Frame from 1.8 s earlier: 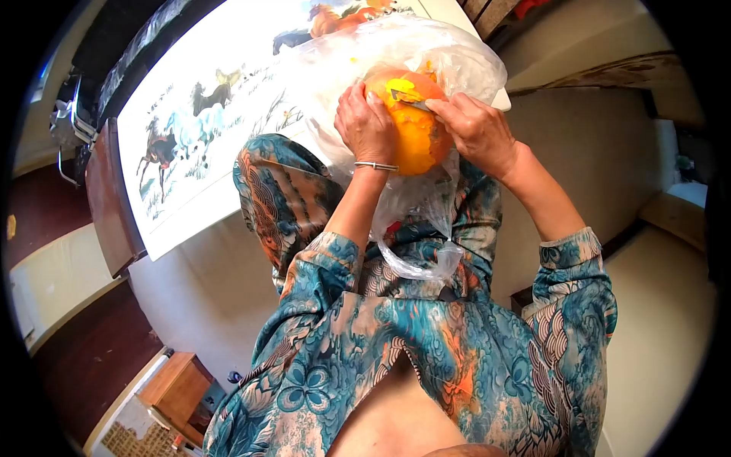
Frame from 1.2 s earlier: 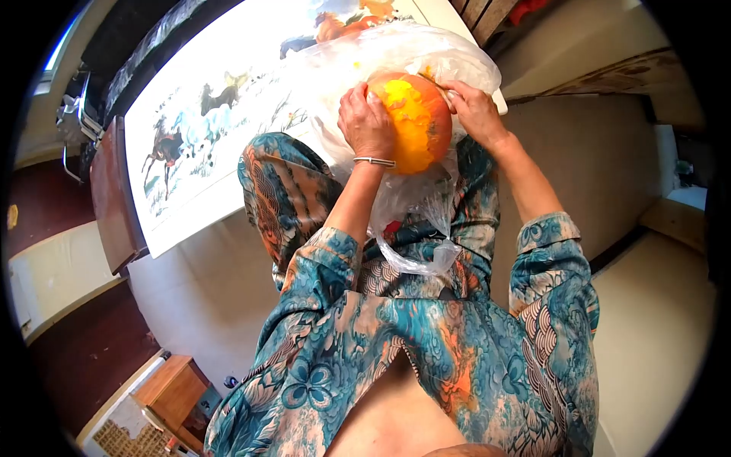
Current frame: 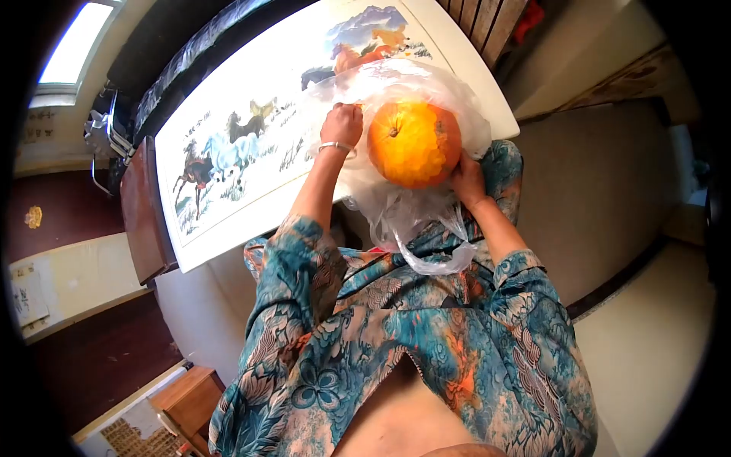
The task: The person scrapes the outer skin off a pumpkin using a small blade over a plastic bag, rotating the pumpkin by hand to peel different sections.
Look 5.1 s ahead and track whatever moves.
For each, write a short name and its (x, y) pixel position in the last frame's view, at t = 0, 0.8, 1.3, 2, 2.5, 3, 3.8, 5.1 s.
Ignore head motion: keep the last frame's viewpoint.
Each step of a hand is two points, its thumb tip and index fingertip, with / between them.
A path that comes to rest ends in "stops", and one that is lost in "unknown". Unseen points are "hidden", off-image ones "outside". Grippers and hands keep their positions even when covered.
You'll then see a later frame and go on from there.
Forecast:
orange pumpkin: (413, 144) (415, 140) (377, 143) (334, 161) (333, 162) (324, 164) (324, 153) (339, 156)
small metal knife: hidden hidden hidden hidden hidden hidden (370, 100) (365, 149)
translucent white plastic bag: (405, 154) (405, 154) (382, 154) (344, 168) (343, 168) (353, 170) (367, 166) (367, 166)
left hand: (357, 109)/(356, 114) (396, 139)/(392, 120) (384, 129)/(363, 105) (335, 168)/(301, 150) (336, 171)/(301, 149) (326, 137)/(308, 113) (295, 88)/(311, 85) (310, 123)/(314, 121)
right hand: (450, 158)/(448, 146) (459, 149)/(456, 136) (424, 134)/(417, 127) (389, 145)/(385, 142) (389, 148)/(383, 142) (392, 151)/(387, 147) (385, 101)/(377, 87) (393, 160)/(376, 146)

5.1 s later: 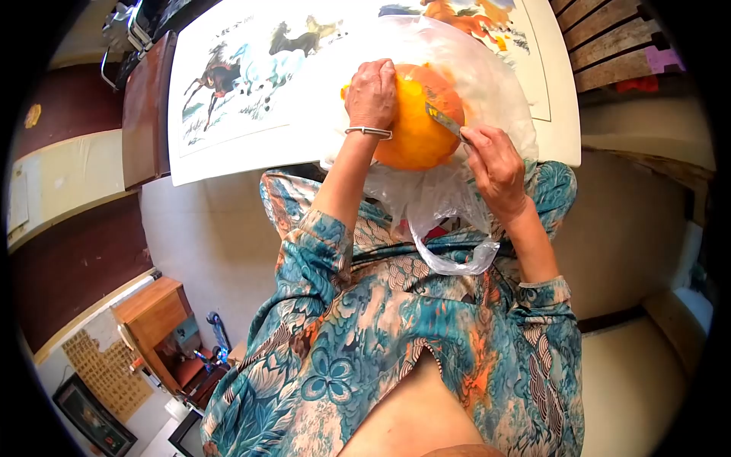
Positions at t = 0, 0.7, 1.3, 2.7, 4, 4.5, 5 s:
orange pumpkin: (413, 117) (418, 117) (421, 117) (424, 119) stops
small metal knife: (450, 125) (443, 126) (440, 118) (440, 108) (459, 125) (453, 134) (441, 124)
left hand: (388, 66)/(390, 64) (388, 74)/(382, 67) (389, 71)/(384, 66) (389, 73)/(388, 67) (396, 77)/(397, 71) stops
right hand: (473, 148)/(466, 129) (464, 146)/(460, 128) (464, 133)/(457, 116) (470, 129)/(457, 110) (481, 150)/(472, 130) (480, 154)/(466, 134) (479, 139)/(459, 122)

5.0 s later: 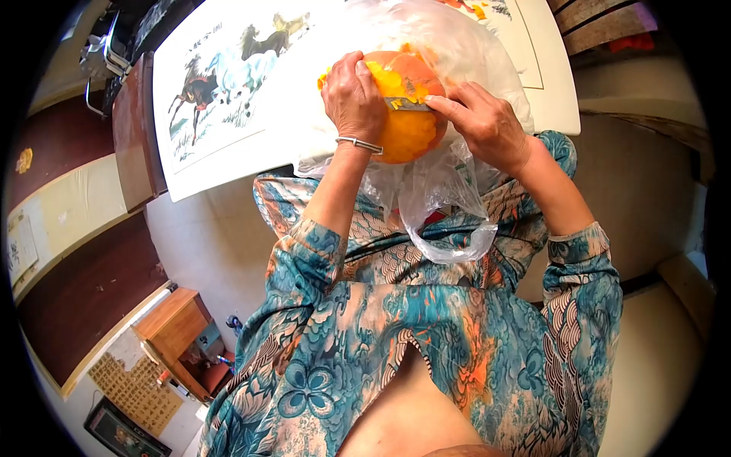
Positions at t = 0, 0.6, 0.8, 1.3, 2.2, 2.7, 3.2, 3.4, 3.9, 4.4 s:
small metal knife: (413, 104) (429, 100) (420, 96) (408, 87) (404, 65) (418, 91) (404, 76) (419, 91) stops
left hand: (359, 63)/(360, 54) (360, 67)/(361, 57) (362, 69)/(363, 62) (361, 67)/(362, 59) (364, 69)/(365, 60) (362, 72)/(360, 61) (367, 77)/(364, 64) (368, 77)/(363, 63) (361, 79)/(357, 68) (355, 82)/(354, 70)
right hand: (459, 115)/(432, 99) (466, 114)/(442, 98) (459, 107)/(435, 92) (448, 100)/(428, 83) (436, 80)/(416, 65) (451, 107)/(434, 88) (442, 90)/(418, 73) (459, 104)/(436, 89) stops

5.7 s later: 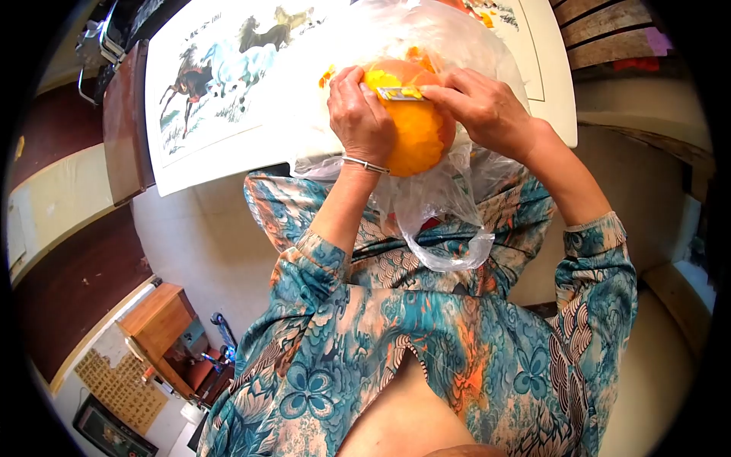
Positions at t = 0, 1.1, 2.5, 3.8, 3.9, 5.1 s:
small metal knife: (408, 94) (404, 84) (424, 93) (427, 98) (424, 96) (429, 110)
right hand: (452, 102)/(428, 89) (445, 95)/(422, 78) (461, 114)/(441, 93) (461, 117)/(445, 99) (458, 113)/(442, 95) (462, 130)/(443, 112)

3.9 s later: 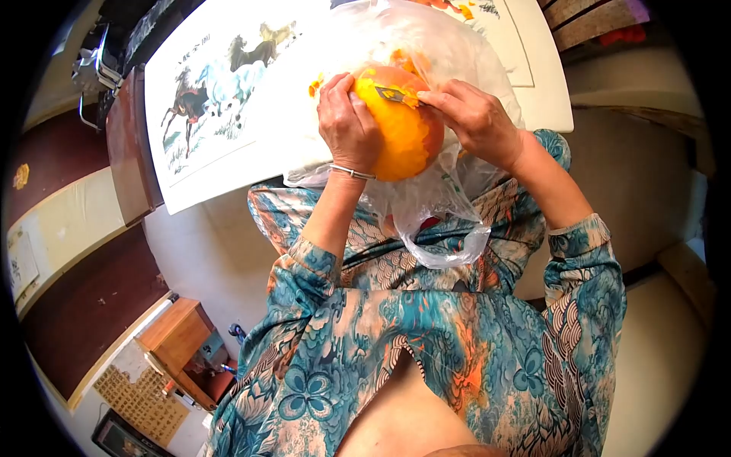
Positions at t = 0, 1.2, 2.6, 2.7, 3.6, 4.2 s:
small metal knife: (405, 97) (412, 111) (397, 109) (400, 111) (398, 108) (392, 97)
right hand: (442, 110)/(423, 95) (448, 127)/(426, 112) (436, 121)/(415, 104) (443, 122)/(421, 106) (441, 117)/(419, 103) (431, 106)/(410, 93)

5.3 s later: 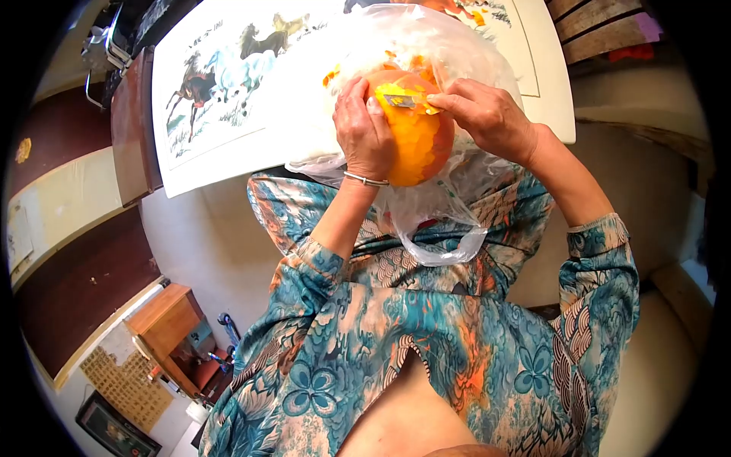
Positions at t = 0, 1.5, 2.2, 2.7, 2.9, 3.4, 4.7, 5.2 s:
small metal knife: (416, 102) (408, 90) (410, 97) (399, 84) (428, 98) (412, 85) (430, 100) (491, 108)
translucent white plastic bag: (413, 128) (413, 128) (413, 128) (413, 128) (413, 128) (413, 128) (413, 128) (429, 140)
left hand: (374, 100)/(365, 82) (377, 105)/(365, 90) (378, 107)/(366, 93) (376, 106)/(366, 93) (375, 106)/(368, 95) (378, 103)/(366, 90) (379, 98)/(373, 81) (383, 74)/(375, 63)
right hand: (453, 110)/(435, 99) (445, 97)/(427, 88) (447, 102)/(430, 91) (430, 88)/(417, 82) (461, 107)/(448, 99) (440, 98)/(428, 85) (451, 115)/(441, 95) (501, 116)/(503, 107)

